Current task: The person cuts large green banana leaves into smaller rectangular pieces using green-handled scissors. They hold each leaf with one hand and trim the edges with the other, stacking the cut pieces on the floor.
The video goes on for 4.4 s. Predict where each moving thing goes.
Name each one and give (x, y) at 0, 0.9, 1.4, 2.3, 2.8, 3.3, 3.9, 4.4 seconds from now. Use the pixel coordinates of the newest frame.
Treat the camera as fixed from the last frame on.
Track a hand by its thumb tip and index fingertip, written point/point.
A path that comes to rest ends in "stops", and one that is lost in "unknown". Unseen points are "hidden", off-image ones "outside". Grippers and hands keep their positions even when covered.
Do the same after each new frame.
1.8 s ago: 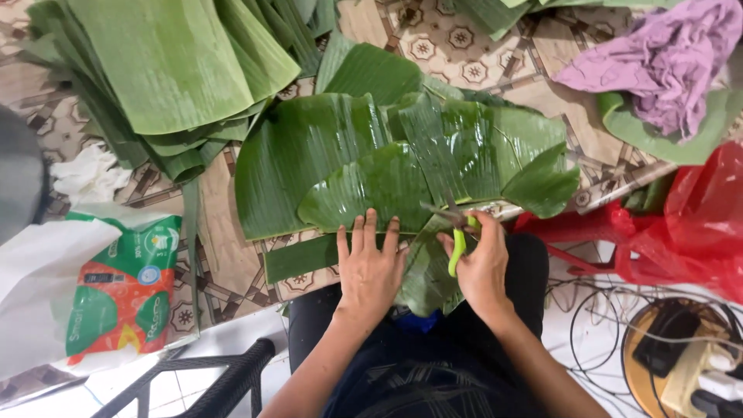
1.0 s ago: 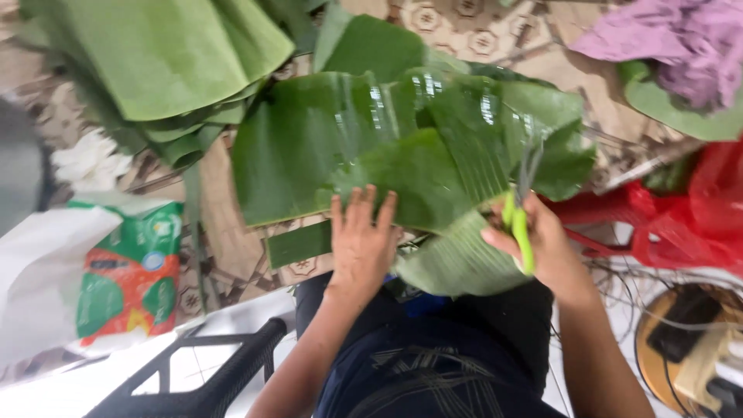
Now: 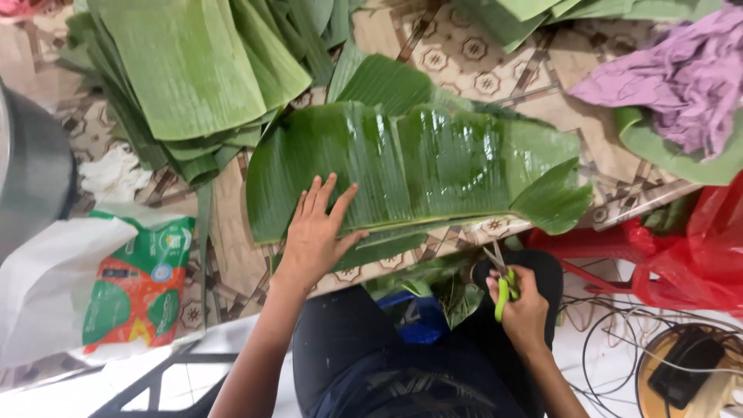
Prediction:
green-handled scissors: (503, 281) (439, 282) (421, 233) (473, 202) (528, 179) (524, 241) (474, 292) (475, 290)
rectangular banana leaf piece: (325, 168) (322, 170) (324, 166) (189, 73) (404, 106) (437, 152) (415, 158) (416, 165)
glossy dark green banana leaf: (447, 163) (435, 160) (444, 154) (488, 114) stops
left hand: (365, 232)/(354, 187) (374, 210)/(358, 183) (380, 217)/(360, 188) (100, 159)/(126, 101) (297, 208)/(322, 170) (430, 221)/(430, 215) (427, 236)/(425, 228) (426, 251)/(420, 240)
right hand: (491, 283)/(505, 270) (425, 315)/(420, 299) (394, 261)/(413, 235) (449, 209)/(463, 183) (466, 197)/(489, 168) (500, 248)/(503, 220) (458, 303)/(448, 294) (455, 301)/(453, 300)

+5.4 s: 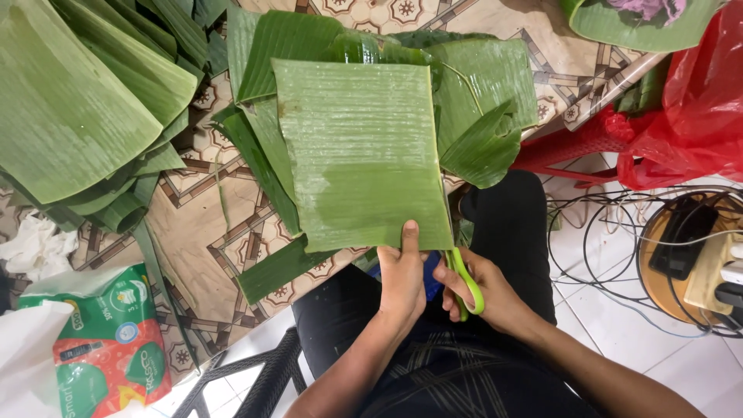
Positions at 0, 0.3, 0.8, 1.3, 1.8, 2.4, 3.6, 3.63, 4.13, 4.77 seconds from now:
green-handled scissors: (457, 261) (462, 259) (462, 259) (460, 258) (458, 259) (456, 254) (437, 221) (437, 218) (432, 206) (428, 202)
rectangular banana leaf piece: (363, 156) (374, 164) (369, 184) (375, 192) (377, 203) (373, 213) (361, 229) (362, 229) (358, 229) (356, 242)
left hand: (412, 236)/(401, 231) (415, 251)/(407, 249) (419, 250)/(431, 265) (421, 262)/(431, 269) (413, 272)/(402, 257) (414, 286)/(413, 265) (401, 304)/(398, 284) (400, 304)/(396, 284) (398, 304)/(399, 287) (400, 321)/(387, 292)
right hand: (434, 271)/(439, 276) (439, 258)/(439, 268) (439, 263)/(434, 264) (437, 262)/(442, 270) (434, 260)/(429, 268) (433, 255)/(444, 271) (415, 223)/(430, 239) (414, 222)/(432, 238) (407, 211)/(435, 227) (405, 207)/(429, 220)

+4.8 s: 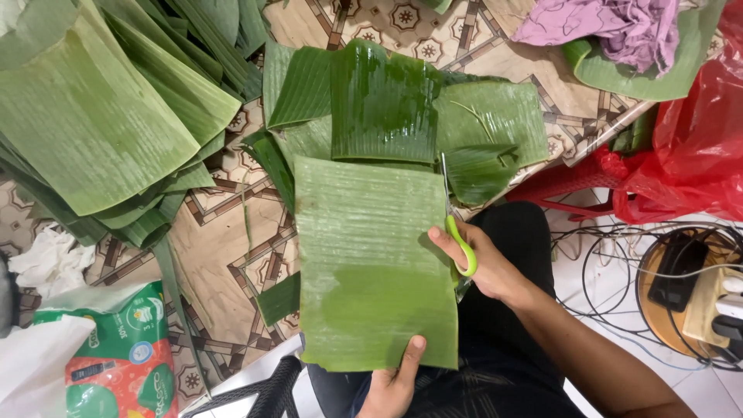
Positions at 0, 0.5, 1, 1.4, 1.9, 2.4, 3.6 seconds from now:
green-handled scissors: (453, 226) (438, 229) (545, 129) outside outside (508, 217) (458, 280)
rectangular banana leaf piece: (375, 265) (366, 264) (429, 204) outside outside hidden hidden
long pale green banana leaf: (478, 121) (478, 121) (478, 121) (478, 121) (478, 121) (424, 181) (348, 154)
left hand: (420, 344)/(405, 315) (416, 333)/(390, 308) (399, 317)/(391, 278) (377, 271)/(392, 264) (343, 246)/(318, 238) (363, 235)/(345, 219) (392, 243)/(383, 223)
right hand: (431, 230)/(453, 244) (420, 251)/(423, 231) (509, 189)/(495, 99) outside outside (490, 223)/(484, 209) (450, 303)/(438, 299)

